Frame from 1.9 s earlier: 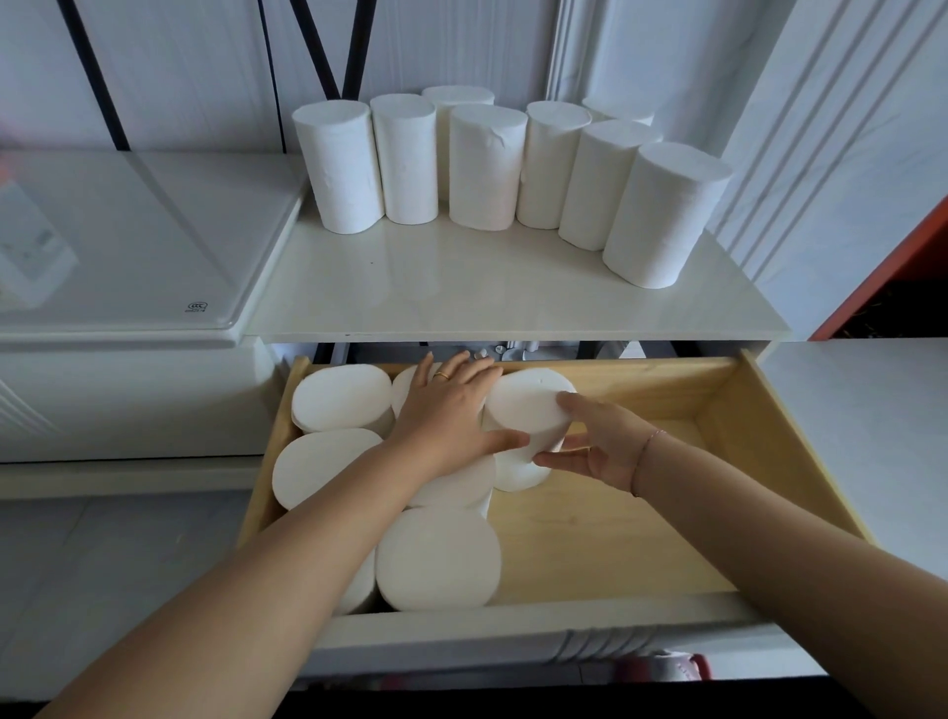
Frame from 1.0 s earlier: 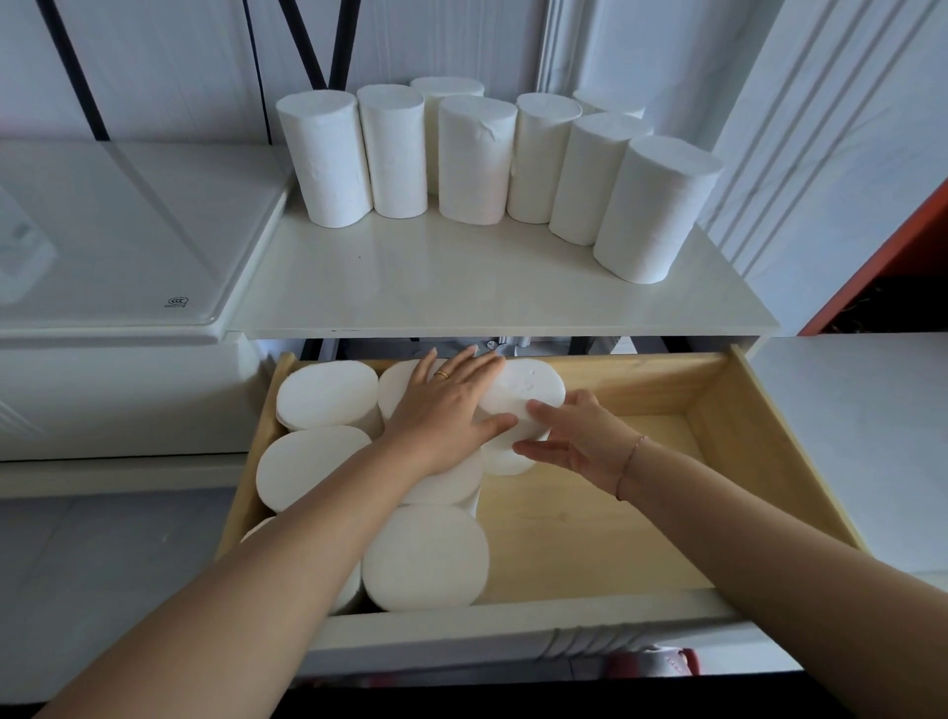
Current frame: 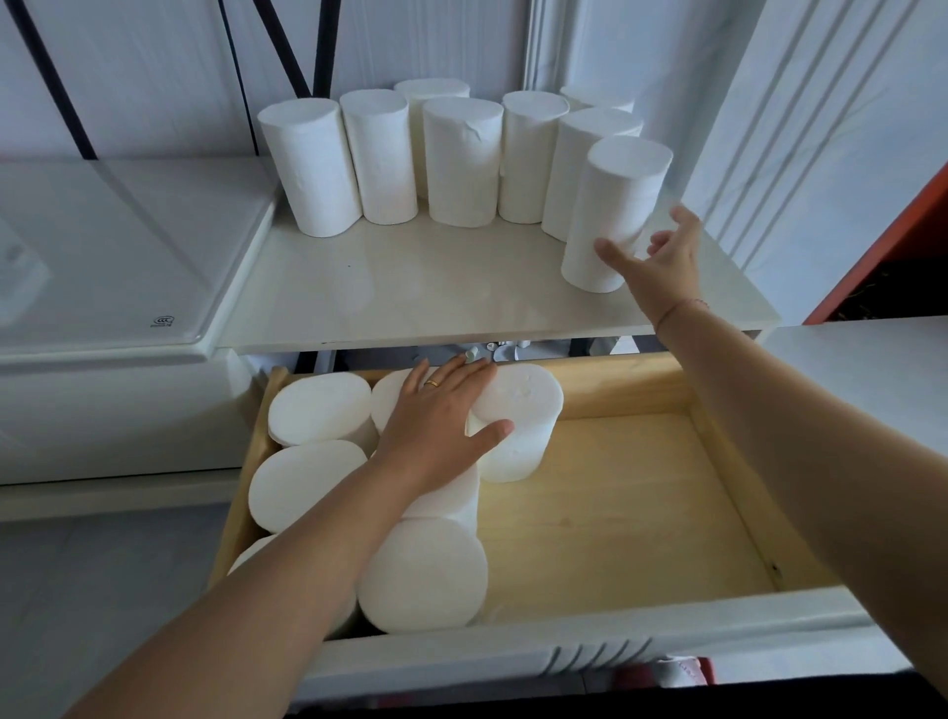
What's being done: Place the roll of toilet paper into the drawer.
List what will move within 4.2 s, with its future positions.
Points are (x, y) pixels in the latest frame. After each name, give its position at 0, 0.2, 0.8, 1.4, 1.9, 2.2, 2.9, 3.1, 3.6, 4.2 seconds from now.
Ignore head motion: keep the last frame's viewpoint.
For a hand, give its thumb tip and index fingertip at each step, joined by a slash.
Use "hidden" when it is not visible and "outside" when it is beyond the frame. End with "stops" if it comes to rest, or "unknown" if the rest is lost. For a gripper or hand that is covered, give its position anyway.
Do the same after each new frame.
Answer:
white toilet paper roll: (615, 213) (613, 213) (644, 300) (605, 425) (597, 432) (584, 454) (527, 485) stops
left hand: (507, 413)/(494, 353) (508, 416)/(494, 352) (507, 412)/(496, 353) (509, 414)/(495, 352) (509, 412)/(495, 353) (508, 413)/(494, 353) (523, 430)/(502, 356) (523, 429)/(506, 357) (509, 427)/(510, 357) (509, 424)/(510, 355)
right hand: (598, 240)/(667, 210) (579, 223)/(645, 185) (613, 333)/(616, 267) (595, 464)/(592, 373) (591, 396)/(588, 378) (594, 394)/(600, 408) (549, 434)/(552, 481) (549, 439)/(567, 478) (476, 221)/(519, 189) (439, 192)/(481, 178)

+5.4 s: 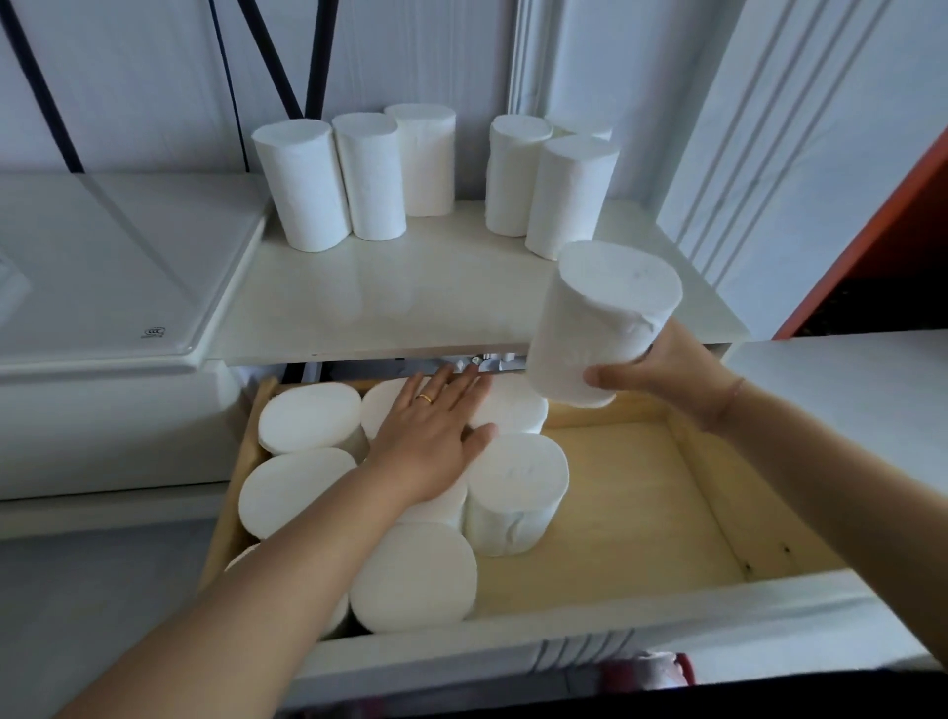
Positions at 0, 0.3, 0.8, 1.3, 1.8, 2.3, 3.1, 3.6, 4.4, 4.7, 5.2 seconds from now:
white toilet paper roll: (600, 322) (618, 406) (594, 432) (609, 462) (613, 555) (532, 566) stops
white toilet paper roll: (370, 175) (370, 175) (370, 175) (370, 175) (370, 175) (370, 175) (370, 175) (370, 175) (370, 172) (399, 209) (535, 287)
left hand: (490, 418)/(486, 365) (489, 417)/(482, 365) (488, 418)/(479, 364) (488, 420)/(479, 365) (491, 421)/(480, 366) (490, 422)/(481, 366) (441, 382)/(423, 323) (372, 335)/(347, 301) (373, 339)/(349, 314) (372, 339)/(349, 311) (424, 359)/(392, 314)
right hand: (588, 378)/(584, 309) (620, 456)/(603, 385) (616, 468)/(596, 399) (601, 427)/(582, 426) (615, 546)/(581, 546) (541, 553)/(544, 582) (448, 338)/(466, 331) (365, 207)/(422, 180) (362, 193)/(398, 172) (389, 236)/(429, 201) (524, 329)/(550, 275)

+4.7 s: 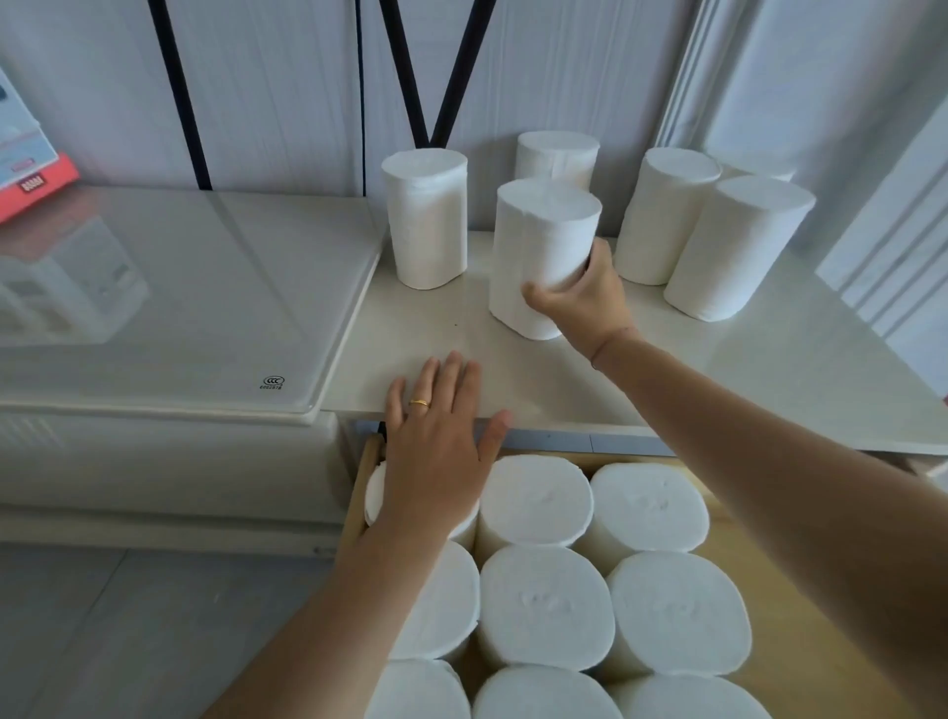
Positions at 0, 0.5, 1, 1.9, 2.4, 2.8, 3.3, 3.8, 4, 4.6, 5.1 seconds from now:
white toilet paper roll: (541, 256) (729, 378) (874, 516) (792, 565) (749, 531) (749, 525) (779, 541) stops
white toilet paper roll: (427, 218) (427, 218) (427, 218) (427, 218) (427, 218) (427, 218) (427, 218) (427, 218) (426, 213) (450, 232) (600, 328)
left hand: (500, 407)/(469, 365) (559, 439)/(521, 377) (688, 553)/(661, 464) (696, 545)/(675, 461) (732, 551)/(712, 463) (732, 549)/(727, 473) (621, 470)/(615, 393) (476, 376)/(447, 341) (475, 377)/(448, 340) (470, 381)/(450, 344) (496, 395)/(467, 351)
right hand: (522, 284)/(567, 245) (699, 425)/(731, 354) (865, 574)/(826, 473) (811, 537)/(775, 538) (746, 508)/(728, 518) (743, 489)/(734, 514) (608, 357)/(641, 318) (414, 270)/(481, 215) (395, 251)/(469, 194) (422, 266)/(481, 212) (565, 381)/(632, 295)

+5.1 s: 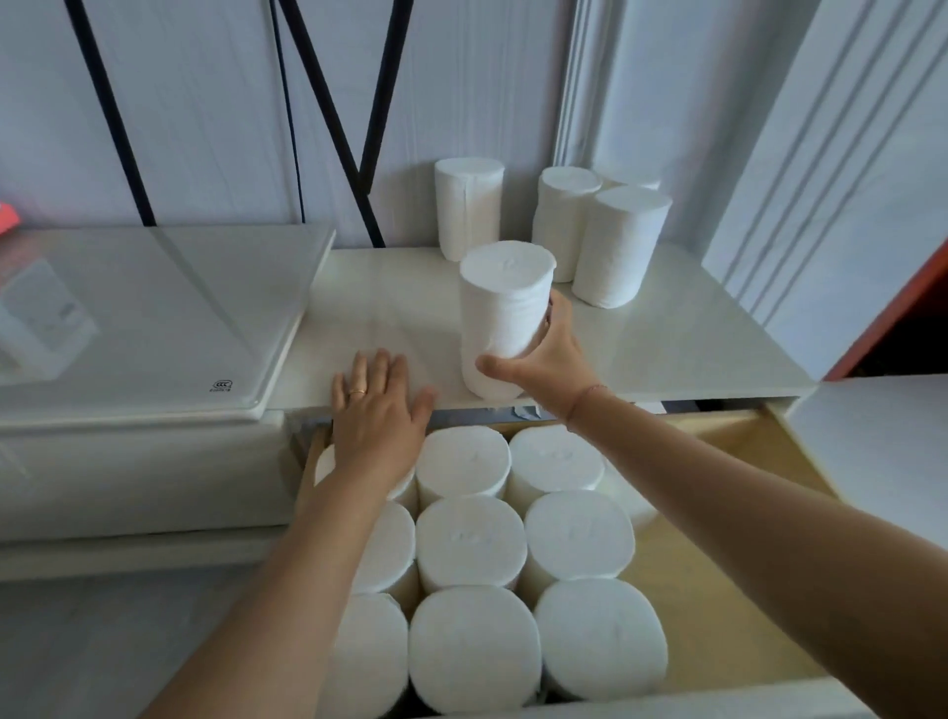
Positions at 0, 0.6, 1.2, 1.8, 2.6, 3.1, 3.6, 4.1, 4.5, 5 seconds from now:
white toilet paper roll: (502, 316) (768, 429) (751, 455) (715, 476) (705, 508) (654, 539) stops
white toilet paper roll: (619, 246) (619, 246) (619, 246) (619, 246) (619, 246) (619, 246) (619, 246) (619, 246) (619, 240) (636, 278)
left hand: (425, 382)/(400, 348) (620, 510)/(610, 442) (632, 506)/(629, 447) (639, 470)/(623, 406) (638, 466)/(633, 417) (665, 501)/(640, 428) (662, 502)/(662, 439) (649, 482)/(649, 419) stops
right hand: (476, 361)/(530, 288) (739, 484)/(779, 392) (744, 512)/(744, 413) (724, 532)/(723, 433) (710, 452)/(723, 453) (678, 494)/(674, 521) (680, 496)/(700, 531) (611, 304)/(674, 267) (587, 244)/(659, 206) (617, 288)/(663, 238)

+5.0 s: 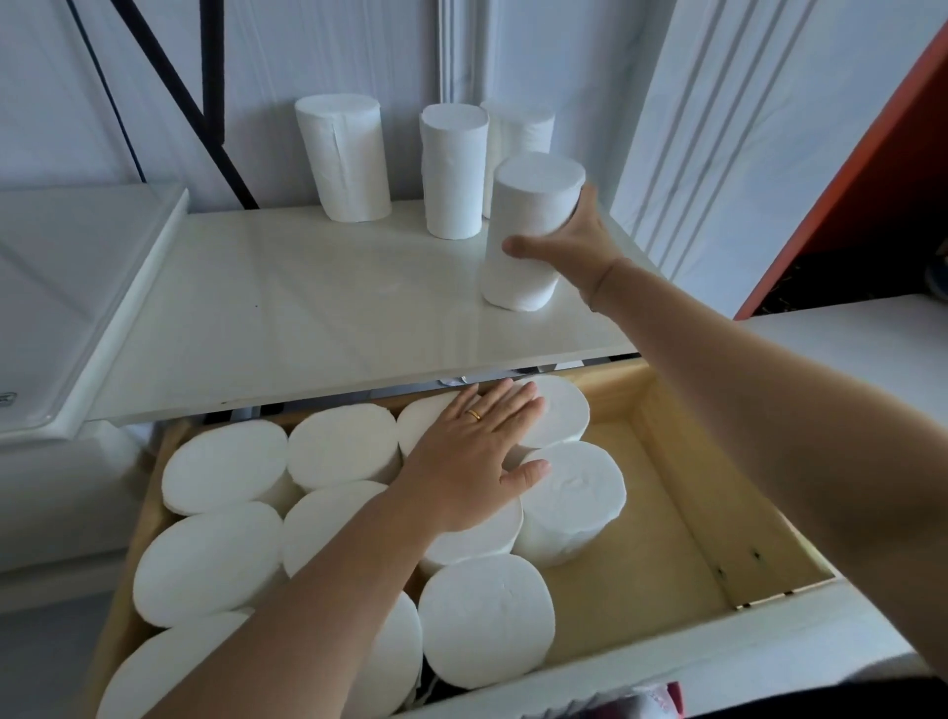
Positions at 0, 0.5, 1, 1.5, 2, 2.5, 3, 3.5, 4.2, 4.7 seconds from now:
white toilet paper roll: (529, 230) (688, 355) (638, 428) (638, 448) (635, 448) (681, 523) (677, 591) (663, 593) (657, 594) (608, 603)
left hand: (544, 455)/(545, 386) (538, 443)/(534, 382) (542, 450)/(535, 387) (542, 453)/(534, 388) (545, 454)/(557, 404) (550, 467)/(555, 404) (553, 471)/(555, 404) (576, 507)/(557, 409) (619, 538)/(630, 458) (624, 525)/(625, 450)
right hand: (505, 243)/(555, 184) (662, 386)/(658, 291) (623, 471)/(626, 369) (624, 396)/(599, 391) (597, 396)/(591, 395) (642, 451)/(631, 454) (655, 519)/(651, 539) (655, 523)/(651, 554) (653, 520)/(649, 560) (606, 538)/(613, 595)

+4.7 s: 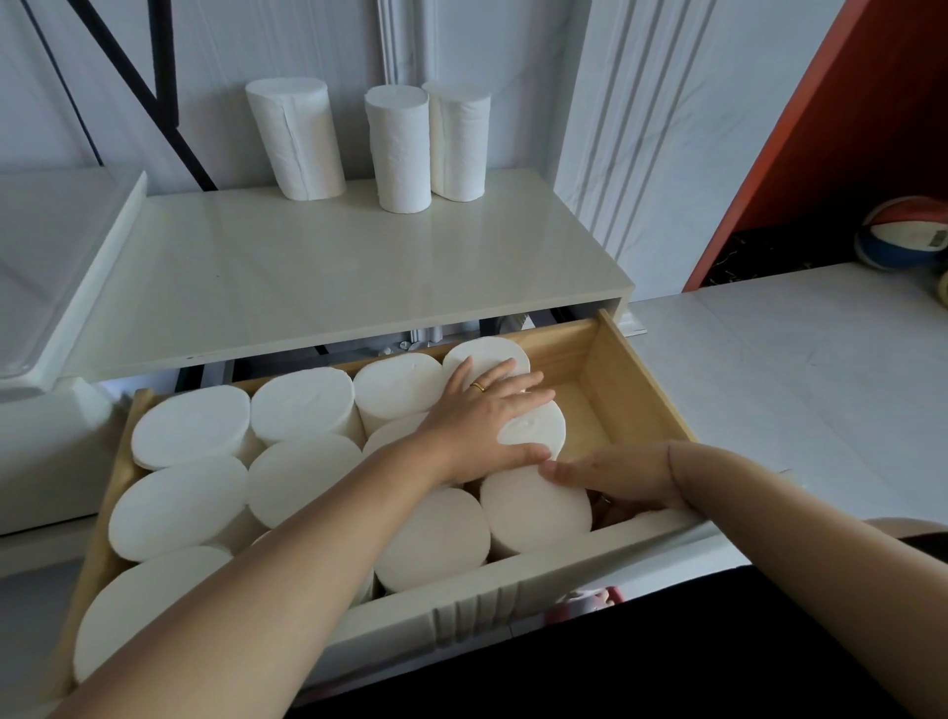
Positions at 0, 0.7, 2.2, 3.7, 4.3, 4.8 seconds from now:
white toilet paper roll: (298, 139) (298, 139) (290, 129) (352, 208) (557, 261) (577, 343)
left hand: (551, 446)/(555, 386) (505, 421)/(503, 360) (299, 303)/(268, 301) (324, 312)/(282, 289) (507, 353)/(479, 290) (574, 350)/(540, 304)
right hand: (536, 458)/(548, 510) (518, 455)/(509, 409) (266, 154)/(352, 131) (337, 253)/(403, 200) (527, 306)/(590, 239) (568, 397)/(586, 312)

